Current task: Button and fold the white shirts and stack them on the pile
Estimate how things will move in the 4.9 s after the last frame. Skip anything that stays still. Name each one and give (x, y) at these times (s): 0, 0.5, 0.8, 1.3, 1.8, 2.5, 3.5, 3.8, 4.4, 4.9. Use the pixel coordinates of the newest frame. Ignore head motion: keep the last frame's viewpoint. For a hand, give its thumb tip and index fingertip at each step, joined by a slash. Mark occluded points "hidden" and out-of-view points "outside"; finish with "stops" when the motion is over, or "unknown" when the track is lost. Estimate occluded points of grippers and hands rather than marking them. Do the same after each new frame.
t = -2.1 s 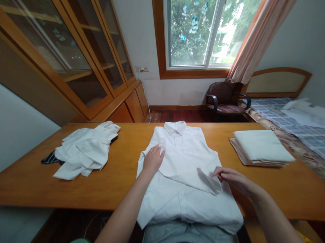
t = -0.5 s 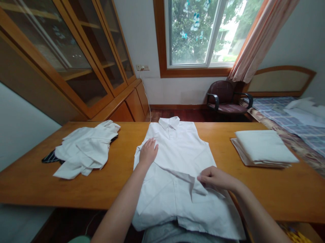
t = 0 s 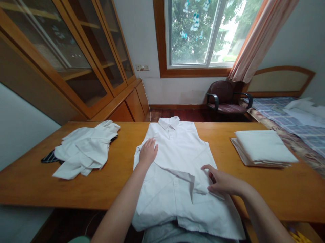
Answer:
left hand: (157, 145)/(156, 140) (156, 145)/(156, 141) (156, 145)/(155, 140) (152, 143)/(152, 139) (152, 143)/(151, 139) (181, 167)/(184, 161) (190, 181)/(192, 179) (167, 156)/(168, 150) (166, 160)/(166, 151) (166, 159)/(165, 150)
right hand: (212, 189)/(202, 172) (205, 180)/(200, 168) (208, 188)/(196, 167) (207, 169)/(202, 162) (212, 162)/(211, 167) (211, 166)/(206, 165) (197, 159)/(195, 156) (190, 163)/(187, 155) (195, 159)/(191, 152) (190, 168)/(188, 161)

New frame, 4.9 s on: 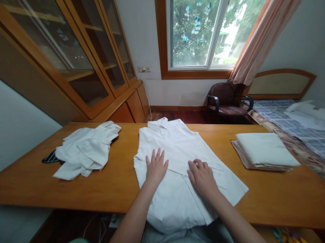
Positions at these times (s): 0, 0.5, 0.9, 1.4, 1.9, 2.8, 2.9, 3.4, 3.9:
white collared shirt: (178, 164) (180, 162) (181, 159) (182, 157) (185, 152) stops
left hand: (166, 161)/(165, 151) (169, 170)/(166, 160) (178, 180)/(179, 172) (148, 161)/(148, 157) (150, 161)/(150, 156) (144, 176)/(146, 167) (145, 174)/(146, 165) (143, 174)/(145, 165) (138, 179)/(145, 170)
right hand: (190, 170)/(189, 164) (193, 155)/(189, 151) (197, 146)/(193, 139) (198, 156)/(198, 149) (196, 152)/(195, 146) (180, 188)/(180, 173) (179, 187)/(179, 173) (180, 192)/(178, 188) (181, 189)/(177, 190)

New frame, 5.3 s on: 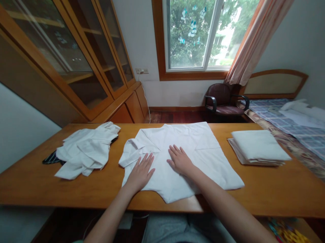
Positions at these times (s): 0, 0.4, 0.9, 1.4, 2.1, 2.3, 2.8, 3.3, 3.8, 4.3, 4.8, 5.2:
left hand: (154, 169)/(155, 157) (152, 170)/(153, 158) (150, 174)/(152, 163) (174, 149)/(174, 141) (174, 152)/(174, 144) (171, 145)/(169, 139) (168, 137)/(165, 130) (159, 137)/(157, 133) (154, 135)/(152, 131) (152, 135)/(148, 131) (150, 134)/(147, 131) (158, 136)/(156, 129)
right hand: (169, 160)/(169, 149) (189, 148)/(192, 140) (196, 151)/(199, 144) (182, 142)/(185, 135) (188, 138)/(192, 131) (189, 139)/(192, 132) (190, 139)/(193, 132) (190, 137)/(192, 132) (168, 137)/(168, 131) (174, 136)/(175, 131) (188, 135)/(189, 130) (196, 140)/(197, 134)

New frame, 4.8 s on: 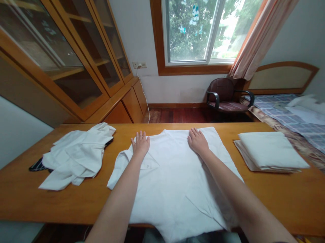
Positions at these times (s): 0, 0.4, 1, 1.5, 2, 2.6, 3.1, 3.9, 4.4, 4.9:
white collared shirt: (179, 171) (179, 171) (179, 171) (179, 171) (179, 171) (182, 169) (182, 167) (182, 163) stops
left hand: (148, 137)/(144, 132) (156, 138)/(154, 131) (176, 144)/(173, 135) (176, 143)/(173, 135) (176, 143)/(173, 135) (176, 151)/(177, 142) (175, 168)/(176, 156) (171, 166)/(172, 154) (163, 167)/(163, 155) (154, 164)/(152, 153)
right hand: (189, 137)/(190, 131) (199, 142)/(199, 135) (189, 143)/(191, 135) (202, 138)/(204, 132) (186, 157)/(185, 147) (198, 151)/(198, 142) (180, 167)/(179, 155) (196, 165)/(195, 153) (206, 163)/(205, 151) (217, 161)/(217, 151)

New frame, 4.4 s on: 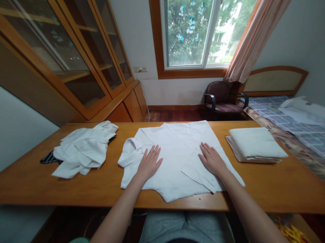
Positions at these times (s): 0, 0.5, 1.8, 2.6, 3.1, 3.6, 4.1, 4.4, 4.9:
left hand: (161, 159)/(161, 149) (153, 156)/(151, 147) (156, 142)/(150, 136) (147, 141)/(146, 136) (146, 142)/(148, 138) (123, 151)/(119, 146) (122, 152)/(116, 144) (126, 146)/(124, 136) (152, 142)/(156, 132)
right hand: (200, 155)/(200, 146) (210, 153)/(210, 146) (183, 158)/(182, 148) (186, 158)/(185, 149) (193, 158)/(192, 149) stops

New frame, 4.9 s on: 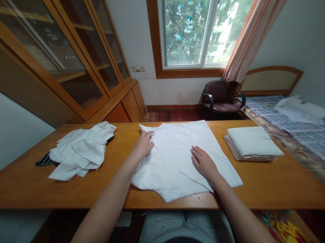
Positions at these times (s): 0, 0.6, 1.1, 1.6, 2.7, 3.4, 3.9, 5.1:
white collared shirt: (180, 155) (182, 156) (183, 156) (183, 155) (184, 155) (184, 155) (183, 156) (171, 155)
left hand: (150, 143)/(154, 133) (153, 154)/(155, 149) (154, 141)/(157, 135) (158, 137)/(159, 132) (160, 137)/(159, 131) (163, 146)/(164, 140) (168, 158)/(168, 148) (152, 162)/(154, 153)
right hand: (193, 157)/(190, 150) (194, 157)/(190, 151) (163, 174)/(155, 164) (157, 190)/(157, 189) (176, 177)/(168, 172) (187, 164)/(183, 154) (188, 163)/(184, 154) (200, 156)/(195, 152)

